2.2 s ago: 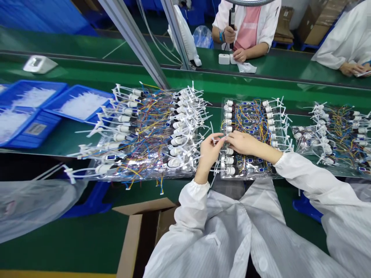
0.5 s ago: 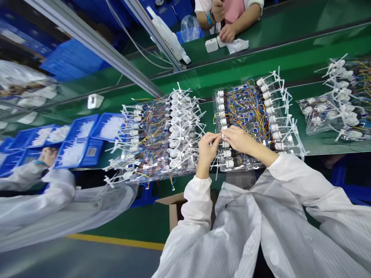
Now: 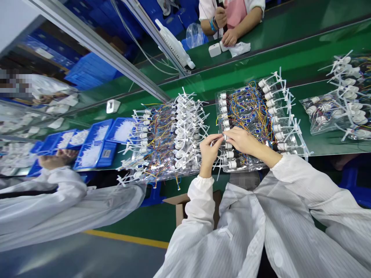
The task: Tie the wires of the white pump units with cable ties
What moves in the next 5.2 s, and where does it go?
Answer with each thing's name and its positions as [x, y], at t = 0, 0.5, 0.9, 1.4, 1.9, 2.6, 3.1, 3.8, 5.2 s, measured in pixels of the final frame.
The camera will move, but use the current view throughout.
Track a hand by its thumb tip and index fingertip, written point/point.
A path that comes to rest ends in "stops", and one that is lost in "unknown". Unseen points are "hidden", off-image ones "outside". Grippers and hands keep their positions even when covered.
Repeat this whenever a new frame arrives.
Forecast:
white pump unit: [227, 137] [226, 137] [226, 137] [227, 137] [226, 137] [229, 138] [228, 138] [228, 136] [228, 144]
left hand: [223, 138]/[222, 136] [223, 139]/[223, 139] [222, 138]/[221, 138] [224, 139]/[223, 139] [223, 136]/[223, 136] [225, 139]/[226, 138] [224, 139]/[223, 137] [218, 136]/[217, 132] [234, 148]/[228, 134]
right hand: [226, 140]/[221, 138] [226, 142]/[223, 141] [226, 141]/[221, 138] [226, 141]/[223, 141] [226, 140]/[221, 135] [228, 140]/[225, 140] [227, 142]/[223, 139] [227, 139]/[224, 134] [228, 130]/[224, 133]

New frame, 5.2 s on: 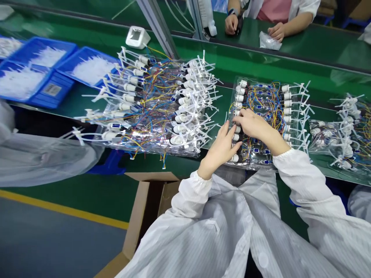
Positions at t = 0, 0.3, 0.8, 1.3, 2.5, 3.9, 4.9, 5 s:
white pump unit: [238, 129] [238, 127] [246, 121] [248, 120] [252, 119] stops
left hand: [240, 143]/[239, 127] [240, 143]/[238, 127] [248, 134]/[248, 117] [248, 129]/[250, 118] [254, 124]/[254, 117] stops
right hand: [239, 123]/[233, 124] [239, 121]/[236, 118] [278, 134]/[272, 126] [309, 110]/[312, 115] [254, 117]/[260, 115] [254, 119]/[257, 116] [254, 114]/[255, 115] [254, 115]/[256, 114]

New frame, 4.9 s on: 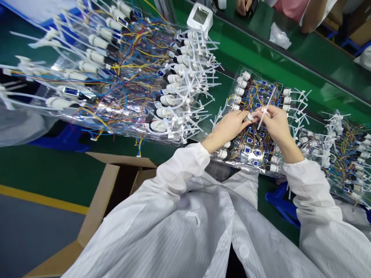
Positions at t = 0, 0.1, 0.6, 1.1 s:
white pump unit: [250, 117] [251, 117] [249, 119] [242, 106]
white cross-shaped cable tie: [265, 110] [265, 111] [259, 116] [235, 90]
left hand: [251, 123]/[250, 116] [250, 123]/[250, 116] [249, 124]/[249, 118] [246, 119]/[244, 104]
right hand: [254, 113]/[255, 114] [254, 113]/[256, 113] [250, 117]/[253, 116] [242, 114]/[241, 107]

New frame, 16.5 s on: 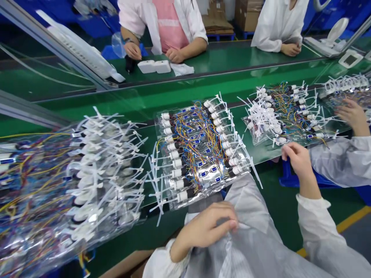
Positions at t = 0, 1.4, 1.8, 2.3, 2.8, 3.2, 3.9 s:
white pump unit: [169, 139] [169, 129] [172, 125] [173, 127] stops
white cross-shaped cable tie: hidden [170, 108] [177, 113] [173, 117] [173, 117] [174, 117] [219, 65]
left hand: [236, 225]/[235, 235] [173, 130]/[167, 128] [177, 126]/[173, 119] [177, 127]/[172, 123] [178, 126]/[174, 126] stops
right hand: [278, 142]/[277, 144] [164, 113]/[167, 112] [169, 112]/[173, 114] [173, 122]/[173, 120] [172, 123]/[174, 121] [172, 123]/[174, 121] [212, 74]/[215, 79]

